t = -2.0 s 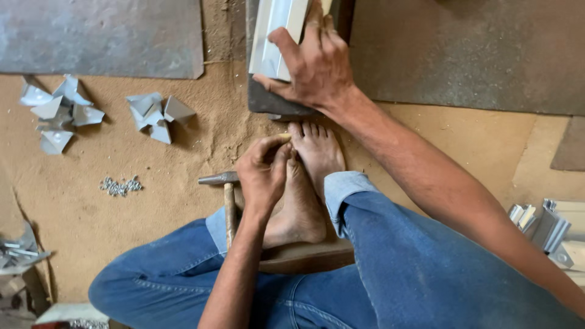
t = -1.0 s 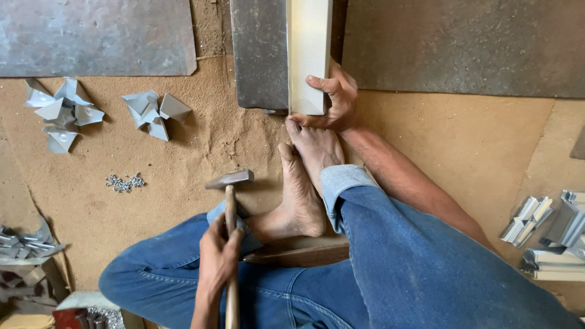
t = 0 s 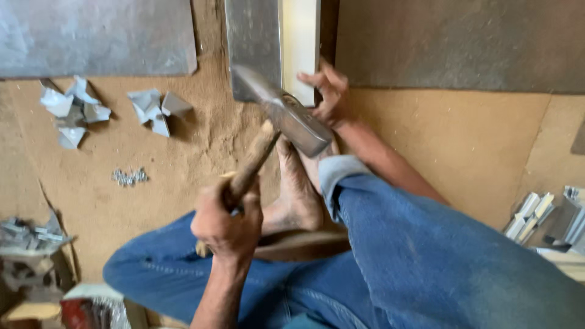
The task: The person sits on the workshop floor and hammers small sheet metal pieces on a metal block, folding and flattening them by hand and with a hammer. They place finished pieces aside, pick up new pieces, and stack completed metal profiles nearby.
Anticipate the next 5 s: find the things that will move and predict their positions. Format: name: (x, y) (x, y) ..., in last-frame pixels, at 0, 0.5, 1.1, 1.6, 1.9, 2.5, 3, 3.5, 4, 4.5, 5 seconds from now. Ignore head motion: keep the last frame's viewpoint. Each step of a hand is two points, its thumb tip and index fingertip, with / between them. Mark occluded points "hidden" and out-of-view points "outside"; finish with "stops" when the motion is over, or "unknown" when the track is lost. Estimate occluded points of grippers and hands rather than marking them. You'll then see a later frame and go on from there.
wooden-handled hammer: (261, 151) (271, 147) (219, 216) (230, 200) (201, 151) (201, 151) (201, 151) (201, 151) (201, 151) (201, 151) (223, 155)
cream folded metal profile: (300, 48) (297, 49) (298, 54) (262, 54) (260, 48) (255, 44) (257, 38) (264, 34) (221, 55) (236, 51) (237, 41)
left hand: (246, 181)/(232, 180) (266, 171)/(255, 169) (259, 188)/(255, 181) (231, 218)/(222, 219) (149, 159)/(130, 150) (233, 116)/(217, 99) (249, 87)/(226, 79) (266, 85)/(210, 44) (233, 94)/(208, 71) (244, 96)/(214, 70) (244, 164)/(216, 135)
right hand: (285, 105)/(299, 72) (284, 115)/(286, 67) (283, 113)/(289, 67) (274, 101)/(259, 69) (269, 91)/(268, 46) (275, 88)/(279, 40) (284, 75)/(291, 33) outside outside/(237, 20) (246, 105)/(230, 31) (254, 106)/(237, 52)

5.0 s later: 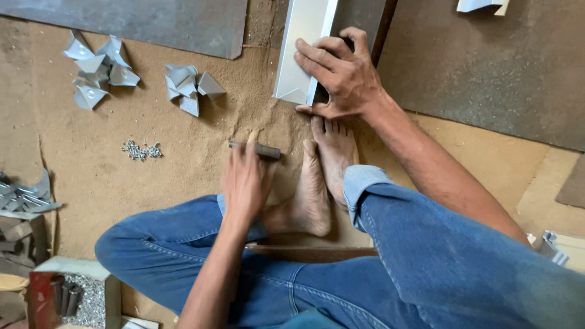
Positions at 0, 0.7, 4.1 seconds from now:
wooden-handled hammer: (261, 153) (269, 138) (256, 98)
cream folded metal profile: (302, 46) (305, 45) (332, 38)
left hand: (274, 165)/(253, 132) (262, 182)/(247, 175) (256, 111)/(236, 104)
right hand: (299, 111)/(300, 56) (306, 110)/(302, 61) outside

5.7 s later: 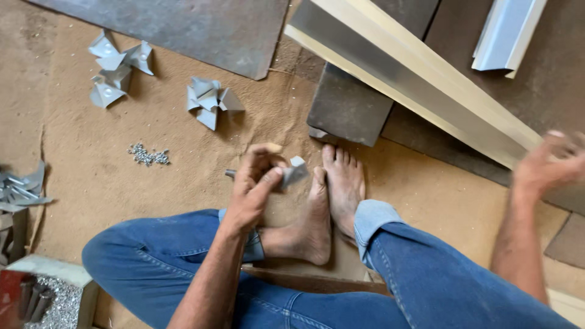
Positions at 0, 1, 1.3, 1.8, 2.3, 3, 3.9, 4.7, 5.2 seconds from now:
wooden-handled hammer: (231, 174) (231, 174) (231, 174) (231, 174) (231, 174) (231, 174) (247, 219) (238, 101) (248, 105)
cream folded metal profile: (411, 73) (418, 74) (442, 93) (459, 130) (472, 127) (432, 112) (430, 112) (441, 112) (441, 109)
small sheet metal corner bracket: (292, 173) (336, 169) (278, 152) (271, 165) (299, 170) (290, 82) hidden hidden hidden
left hand: (279, 171)/(278, 152) (339, 179)/(339, 150) (304, 164)/(285, 129) (287, 177)/(274, 146) (309, 177)/(299, 142) (299, 100)/(301, 65) (260, 214)/(246, 189) (243, 109)/(250, 120) (248, 125)/(253, 139)
right hand: (534, 143)/(547, 130) (336, 172)/(322, 160) (342, 44)/(366, 22) (422, 77)/(432, 99) (432, 70)/(433, 82) (318, 107)/(340, 79) (284, 83)/(295, 49) (282, 84)/(297, 51) (289, 84)/(302, 53)

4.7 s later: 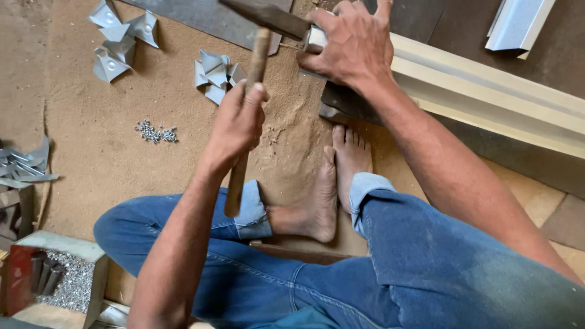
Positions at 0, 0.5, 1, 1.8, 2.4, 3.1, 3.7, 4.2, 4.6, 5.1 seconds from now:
wooden-handled hammer: (255, 73) (263, 78) (254, 178) (254, 178) (254, 178) (329, 187) (325, 164) (329, 196) (332, 224) (294, 151)
cream folded metal profile: (457, 90) (457, 86) (413, 38) (383, 72) (401, 102) (384, 98) (383, 94) (381, 87) (384, 87) (356, 76)
left hand: (258, 83)/(263, 95) (261, 100)/(266, 115) (189, 145)/(183, 140) (307, 143)/(307, 132) (319, 152)/(316, 133) (312, 202)/(302, 184) (305, 191)/(292, 184) (318, 196)/(308, 199) (325, 187)/(312, 177) (220, 168)/(210, 158)
right hand: (295, 58)/(312, 22) (302, 58)/(317, 26) (327, 86)/(319, 53) (357, 88)/(398, 55) (365, 137)/(403, 109) (349, 125)/(383, 104) (348, 126)/(380, 102) (343, 130)/(368, 92) (345, 130)/(370, 92) (348, 110)/(356, 74)

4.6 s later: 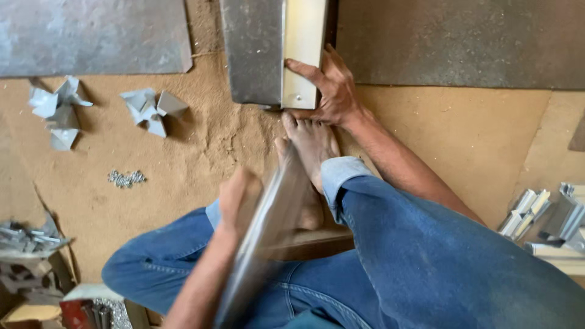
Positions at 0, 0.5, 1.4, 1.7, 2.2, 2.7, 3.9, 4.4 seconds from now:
wooden-handled hammer: (265, 224) (194, 163) (194, 163) (194, 163) (194, 163) (194, 163) (237, 192) (211, 164)
cream folded metal profile: (304, 50) (282, 47) (280, 40) (280, 37) (259, 35) (237, 48) (251, 62) (244, 52)
left hand: (258, 185)/(246, 177) (190, 189)/(176, 182) (250, 96)/(234, 91) (262, 93)/(225, 82) (254, 100)/(201, 58) (228, 96)/(196, 73) (243, 225)/(239, 202) (227, 197)/(211, 191)
right hand: (286, 112)/(290, 62) (280, 89)/(268, 49) (291, 67)/(290, 25) (305, 30)/outside outside outside/(244, 0) (267, 101)/(243, 55) (265, 106)/(242, 58)

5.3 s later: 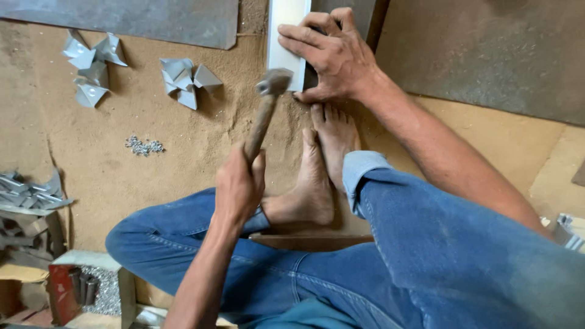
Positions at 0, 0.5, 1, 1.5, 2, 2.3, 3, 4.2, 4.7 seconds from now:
wooden-handled hammer: (260, 128) (238, 149) (252, 138) (306, 90) hidden hidden hidden (240, 174) (237, 190)
cream folded metal profile: (286, 41) (289, 31) (319, 25) (317, 14) outside outside outside stops
left hand: (266, 150)/(252, 145) (247, 184)/(240, 183) (264, 162)/(257, 150) (301, 116)/(280, 112) (273, 79)/(266, 74) unknown
right hand: (305, 96)/(287, 40) (299, 95)/(289, 30) outside outside (304, 13)/outside (383, 121)/(431, 89) outside outside outside

